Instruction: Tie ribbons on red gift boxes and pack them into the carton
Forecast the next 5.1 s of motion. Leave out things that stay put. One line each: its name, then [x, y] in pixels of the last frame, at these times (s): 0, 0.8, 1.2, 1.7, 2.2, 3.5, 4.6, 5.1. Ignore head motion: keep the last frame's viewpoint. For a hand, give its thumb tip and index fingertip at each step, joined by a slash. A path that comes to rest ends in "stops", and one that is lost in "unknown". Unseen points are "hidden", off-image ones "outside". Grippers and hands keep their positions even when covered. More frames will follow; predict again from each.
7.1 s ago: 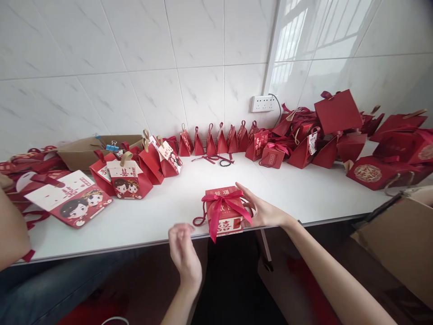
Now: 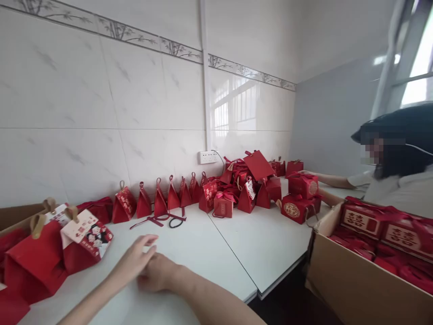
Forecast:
red triangular box with gold loop: [37, 266] [37, 266] [33, 278] [114, 265] [152, 245] [160, 257] [161, 259] [162, 260]
cartoon couple gift box with gold loop: [86, 242] [86, 242] [86, 242] [96, 232] [104, 237] stops
left hand: [153, 243]/[158, 238] [4, 275]/[11, 253] [30, 261]/[28, 255] [100, 254]/[105, 243] [131, 235]/[139, 234] [159, 221]/[161, 226] [154, 223]/[159, 226] [156, 231]/[158, 230]

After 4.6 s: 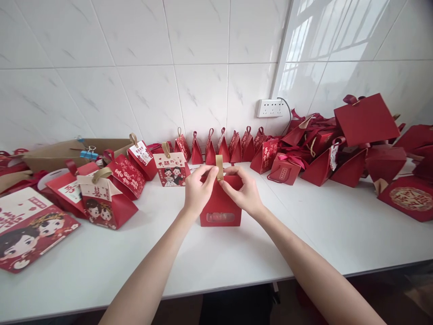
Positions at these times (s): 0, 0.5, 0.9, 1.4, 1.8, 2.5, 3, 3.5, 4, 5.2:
red triangular box with gold loop: [221, 202] [218, 205] [219, 207] [214, 209] [210, 213] [231, 176] [210, 171] [211, 172] [208, 160] [208, 160]
red gift box with ribbon bow: [286, 170] [286, 170] [286, 170] [286, 170] [286, 170] [286, 170] [286, 170] [285, 165] [286, 166] [220, 204]
left hand: [216, 168]/[219, 173] [217, 177]/[217, 176] [219, 180]/[220, 179] [220, 181]/[220, 180] [213, 186]/[216, 184] [206, 187]/[196, 172] [215, 186]/[198, 171] [203, 184]/[194, 177] [213, 195]/[215, 187] [193, 176]/[195, 173]
right hand: [222, 181]/[224, 175] [223, 179]/[223, 179] [224, 178]/[224, 183] [225, 179]/[225, 183] [226, 182]/[229, 171] [239, 173]/[248, 164] [232, 181]/[228, 189] [275, 169]/[284, 159] [288, 170]/[293, 163] [247, 164]/[236, 179]

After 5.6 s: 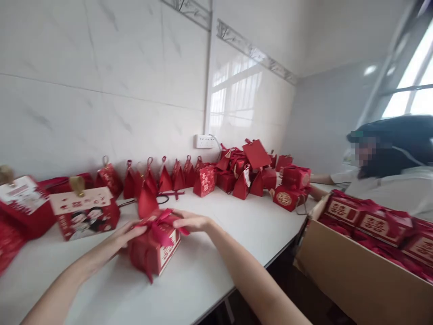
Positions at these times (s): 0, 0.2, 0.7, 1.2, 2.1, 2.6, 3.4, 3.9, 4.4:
red gift box with ribbon bow: [156, 244] [162, 237] [154, 225] [154, 222] [156, 220] [158, 221] [161, 214] stops
left hand: [151, 224]/[151, 226] [149, 217]/[146, 224] [147, 215]/[143, 205] [143, 219]/[137, 219] [142, 216]/[135, 230] [141, 217]/[132, 219] [152, 220]/[145, 236] [152, 241]/[146, 248] [131, 216]/[132, 222]
right hand: [170, 228]/[156, 215] [171, 247]/[157, 212] [157, 244]/[163, 198] [165, 213]/[173, 218] [169, 206]/[177, 214] [163, 241]/[166, 197] [168, 233]/[170, 197] stops

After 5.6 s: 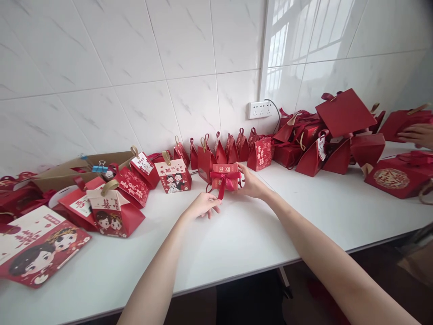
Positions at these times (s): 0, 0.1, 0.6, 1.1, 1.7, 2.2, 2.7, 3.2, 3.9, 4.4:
left hand: [224, 201]/[220, 205] [224, 203]/[220, 206] [226, 212]/[222, 219] [208, 185]/[208, 186] [220, 187]/[218, 192] [218, 190]/[217, 196] [214, 195]/[214, 199] [202, 190]/[204, 195] [211, 187]/[210, 191] [204, 180]/[204, 177]

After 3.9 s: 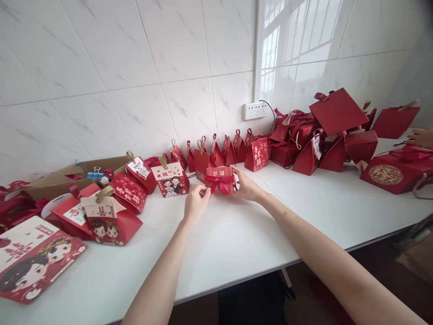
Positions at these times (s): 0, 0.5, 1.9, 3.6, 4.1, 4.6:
left hand: [209, 190]/[208, 195] [201, 183]/[201, 181] [223, 199]/[226, 204] unknown

